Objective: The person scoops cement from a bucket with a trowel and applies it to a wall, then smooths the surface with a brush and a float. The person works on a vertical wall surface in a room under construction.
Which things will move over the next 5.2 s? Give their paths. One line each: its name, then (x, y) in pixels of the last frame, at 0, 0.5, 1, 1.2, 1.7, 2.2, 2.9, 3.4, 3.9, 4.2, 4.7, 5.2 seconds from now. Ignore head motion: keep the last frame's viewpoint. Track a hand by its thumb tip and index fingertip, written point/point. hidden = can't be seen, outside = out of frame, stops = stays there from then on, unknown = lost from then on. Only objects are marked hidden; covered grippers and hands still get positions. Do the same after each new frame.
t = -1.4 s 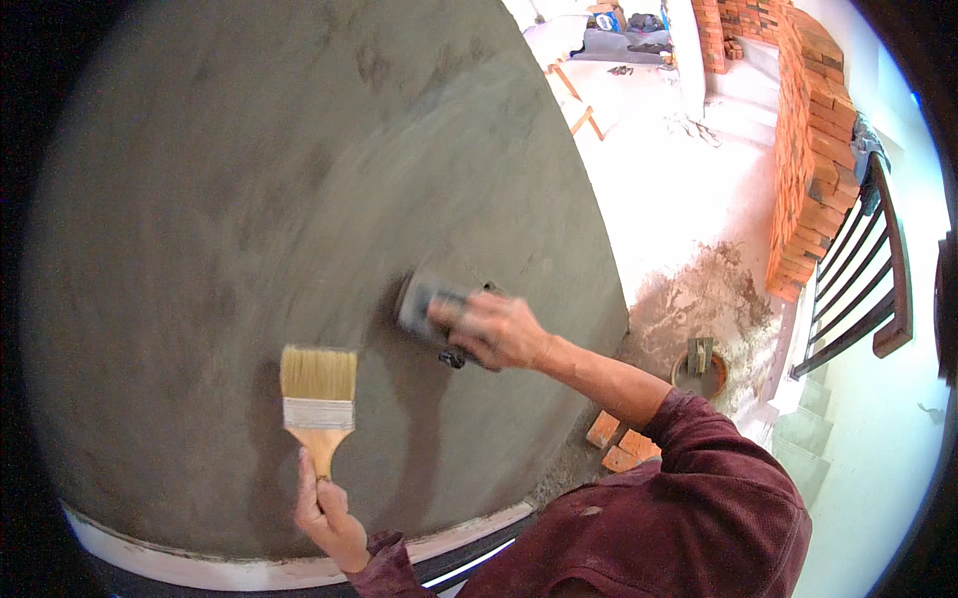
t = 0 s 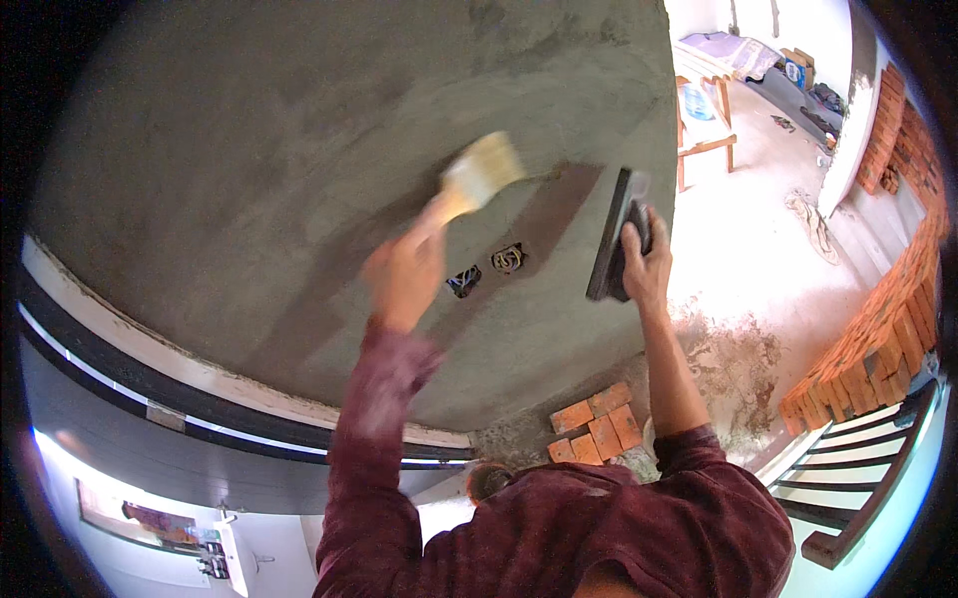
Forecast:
wide wooden-handled paintbrush: (473, 182) (253, 327) (232, 399) (231, 378) (259, 338) (244, 361) (294, 383) (284, 370) (274, 366) (278, 367) (292, 379) (289, 355)
black plastering float: (618, 235) (380, 310) (403, 212) (327, 344) (370, 350) (548, 401) (351, 221) (331, 186) (424, 255) (377, 310) (502, 245) (529, 219)
left hand: (435, 229)/(433, 205) (257, 388)/(242, 366) (233, 451)/(221, 427) (227, 431)/(216, 406) (254, 388)/(243, 361) (260, 399)/(248, 383) (287, 428)/(279, 407) (279, 416)/(269, 394) (270, 412)/(259, 390) (274, 415)/(267, 391) (278, 420)/(274, 395) (271, 399)/(267, 371)
right hand: (631, 227)/(648, 208) (398, 333)/(391, 304) (405, 249)/(414, 231) (343, 358)/(330, 328) (386, 372)/(378, 350) (547, 403)/(564, 372) (350, 234)/(354, 193) (326, 189)/(328, 144) (419, 261)/(439, 239) (386, 334)/(384, 306) (511, 240)/(554, 225) (537, 223)/(581, 207)

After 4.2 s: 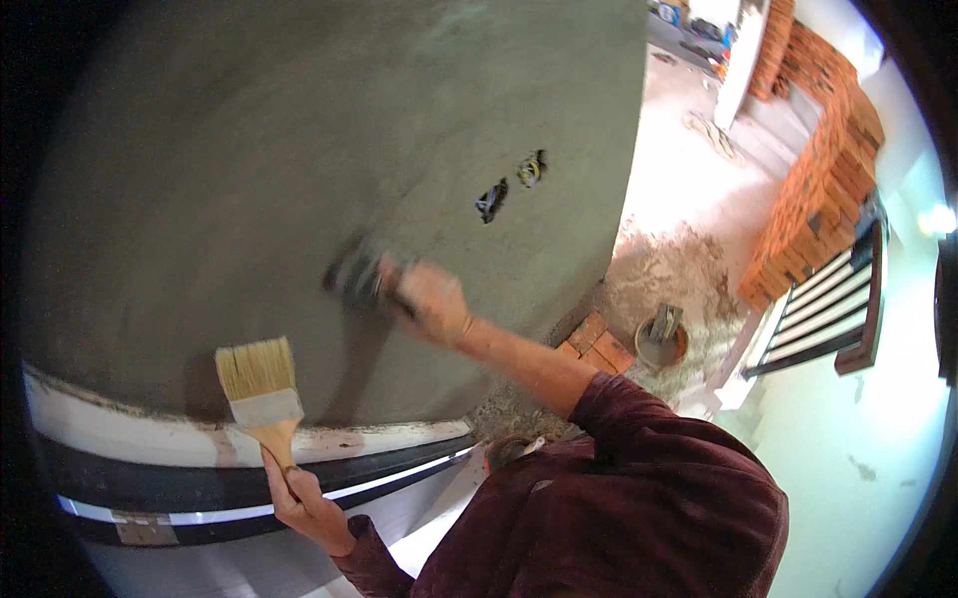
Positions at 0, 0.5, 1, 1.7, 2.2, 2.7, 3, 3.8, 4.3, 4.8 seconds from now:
wide wooden-handled paintbrush: (265, 404) (289, 413) (281, 372) (283, 356) (496, 134) (417, 238) (591, 113) (313, 429) (275, 434) (277, 414)
black plastering float: (374, 278) (504, 164) (536, 128) (424, 207) (584, 312) (614, 290) (622, 291) (487, 166) (484, 113) (451, 99)
left hand: (287, 474)/(261, 446) (296, 478)/(273, 447) (281, 447)/(257, 409) (286, 434)/(261, 396) (464, 183)/(461, 153) (442, 300)/(416, 282) (569, 144)/(545, 140) (324, 485)/(335, 487) (292, 488)/(307, 485) (291, 472)/(307, 466)
right hand: (391, 306)/(385, 267) (520, 153)/(550, 136) (551, 125)/(579, 111) (426, 231)/(445, 179) (587, 308)/(592, 279) (620, 285)/(617, 258) (629, 285)/(625, 259) (467, 188)/(491, 150) (475, 130)/(507, 85) (449, 116)/(473, 62)

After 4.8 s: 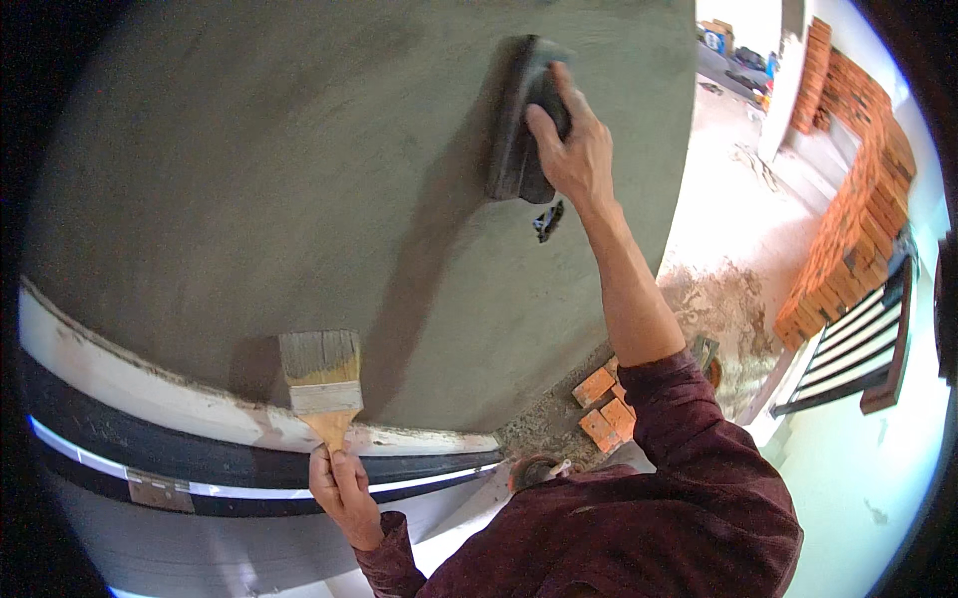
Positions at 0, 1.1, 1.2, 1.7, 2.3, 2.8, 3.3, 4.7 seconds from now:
wide wooden-handled paintbrush: (325, 395) (439, 159) (404, 192) (426, 117) (431, 134) (493, 86) (428, 402) (354, 436)
black plastering float: (528, 120) (542, 360) (572, 362) (594, 325) (611, 315) (639, 297) (594, 81) (401, 181)
left hand: (329, 452)/(346, 450) (414, 256)/(411, 255) (414, 278)/(410, 279) (433, 220)/(428, 222) (442, 223)/(433, 231) (477, 186)/(466, 196) (442, 446)/(455, 453) (363, 479)/(384, 479)
right hand: (526, 136)/(549, 88) (540, 365)/(532, 328) (576, 365)/(572, 326) (601, 324)/(593, 284) (621, 314)/(605, 273) (648, 296)/(638, 256) (605, 83)/(623, 41) (415, 210)/(419, 137)

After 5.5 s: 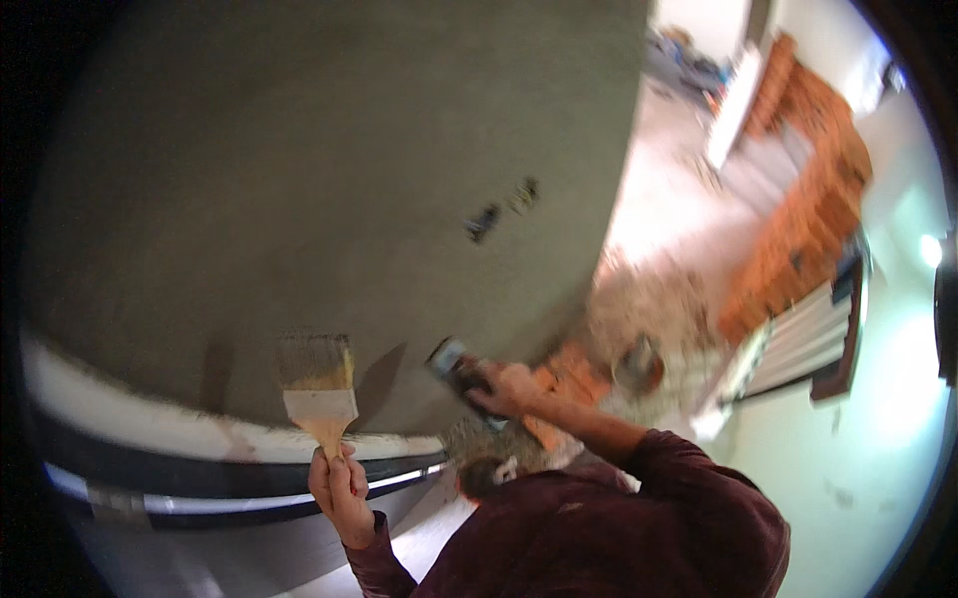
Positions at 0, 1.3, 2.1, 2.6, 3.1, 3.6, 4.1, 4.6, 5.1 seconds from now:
wide wooden-handled paintbrush: (320, 402) (526, 431) (631, 377) (630, 371) (641, 377) (631, 358) (470, 376) (382, 447) (365, 447)
black plastering float: (467, 380) (648, 390) (665, 390) (664, 381) (661, 375) (673, 357) (523, 240) (348, 226) (340, 212)
left hand: (330, 461)/(346, 455) (534, 447)/(537, 454) (620, 382)/(618, 381) (619, 378)/(619, 375) (621, 389)/(627, 379) (616, 371)/(616, 374) (468, 420)/(481, 415) (384, 486)/(399, 484) (367, 488)/(381, 483)
right hand: (478, 394)/(473, 369) (648, 380)/(646, 385) (675, 385)/(672, 386) (672, 377)/(669, 377) (670, 372)/(669, 372) (680, 364)/(672, 359) (534, 258)/(543, 223) (355, 251)/(341, 202) (350, 232)/(334, 185)

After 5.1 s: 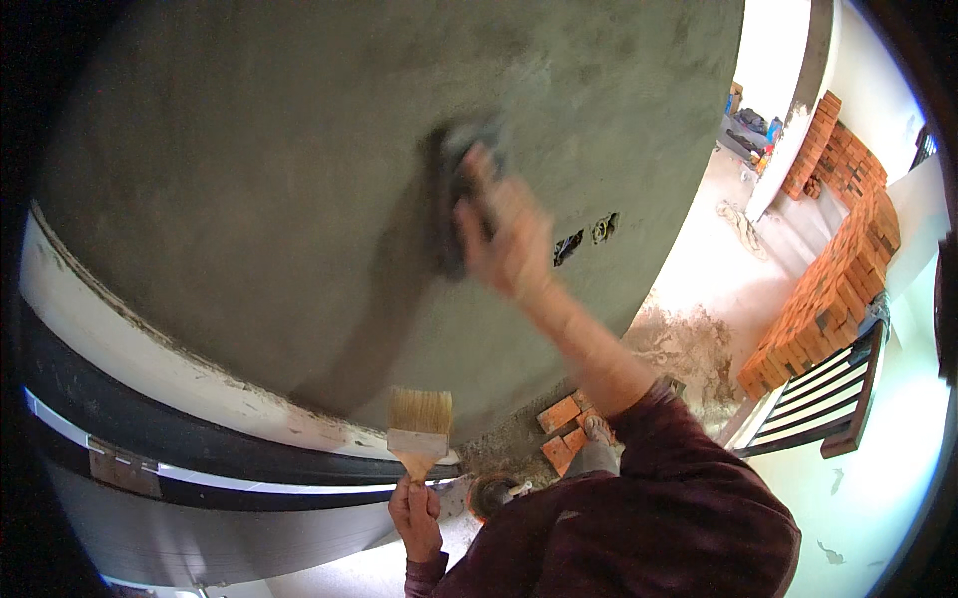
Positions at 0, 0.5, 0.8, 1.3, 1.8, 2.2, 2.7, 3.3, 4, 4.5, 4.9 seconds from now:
wide wooden-handled paintbrush: (418, 440) (386, 446) (357, 407) (358, 385) (370, 370) (495, 126) (401, 432) (368, 478) (365, 477) (358, 481) (362, 473)
black plastering float: (469, 194) (541, 126) (446, 308) (422, 301) (426, 303) (569, 359) (552, 121) (476, 157) (484, 176) (585, 108) (384, 360)
left hand: (412, 482)/(426, 479) (385, 499)/(397, 494) (361, 464)/(373, 462) (360, 453)/(370, 438) (369, 453)/(347, 406) (452, 211)/(445, 169) (406, 502)/(380, 470) (375, 539)/(349, 506) (369, 529)/(346, 499) (362, 534)/(335, 501) (364, 524)/(343, 489)
right hand: (470, 217)/(473, 167) (524, 138)/(546, 85) (460, 312)/(448, 272) (442, 314)/(427, 277) (444, 326)/(429, 287) (568, 358)/(569, 320) (532, 134)/(553, 83) (473, 210)/(472, 161) (489, 220)/(499, 179) (577, 99)/(597, 76) (417, 367)/(411, 340)

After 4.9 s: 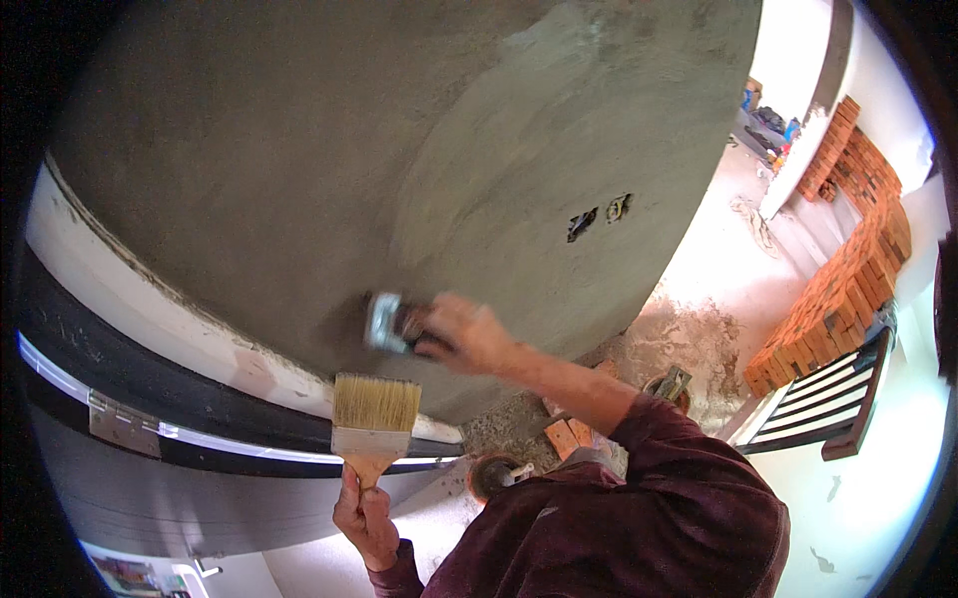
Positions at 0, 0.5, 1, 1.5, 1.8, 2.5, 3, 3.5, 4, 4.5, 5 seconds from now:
wide wooden-handled paintbrush: (371, 438) (372, 420) (372, 450) (381, 427) (357, 407) (359, 423) (352, 416) (358, 434) (552, 81) (439, 192) (446, 355)
black plastering float: (401, 326) (394, 293) (419, 136) (608, 48) (424, 321) (458, 241) (432, 335) (397, 227) (602, 318) (641, 301) (668, 265)
left hand: (369, 490)/(350, 453) (367, 480)/(350, 444) (372, 497)/(351, 460) (375, 485)/(352, 445) (357, 468)/(346, 429) (365, 484)/(354, 446) (364, 488)/(347, 450) (387, 491)/(381, 464) (511, 164)/(498, 179) (453, 286)/(429, 244) (456, 401)/(450, 366)
right hand: (433, 335)/(429, 308) (430, 308)/(424, 279) (444, 185)/(456, 133) (597, 55)/(615, 30) (446, 320)/(442, 292) (480, 259)/(486, 231) (450, 330)/(444, 306) (438, 273)/(428, 237) (605, 320)/(606, 296) (645, 302)/(640, 280) (675, 265)/(668, 241)

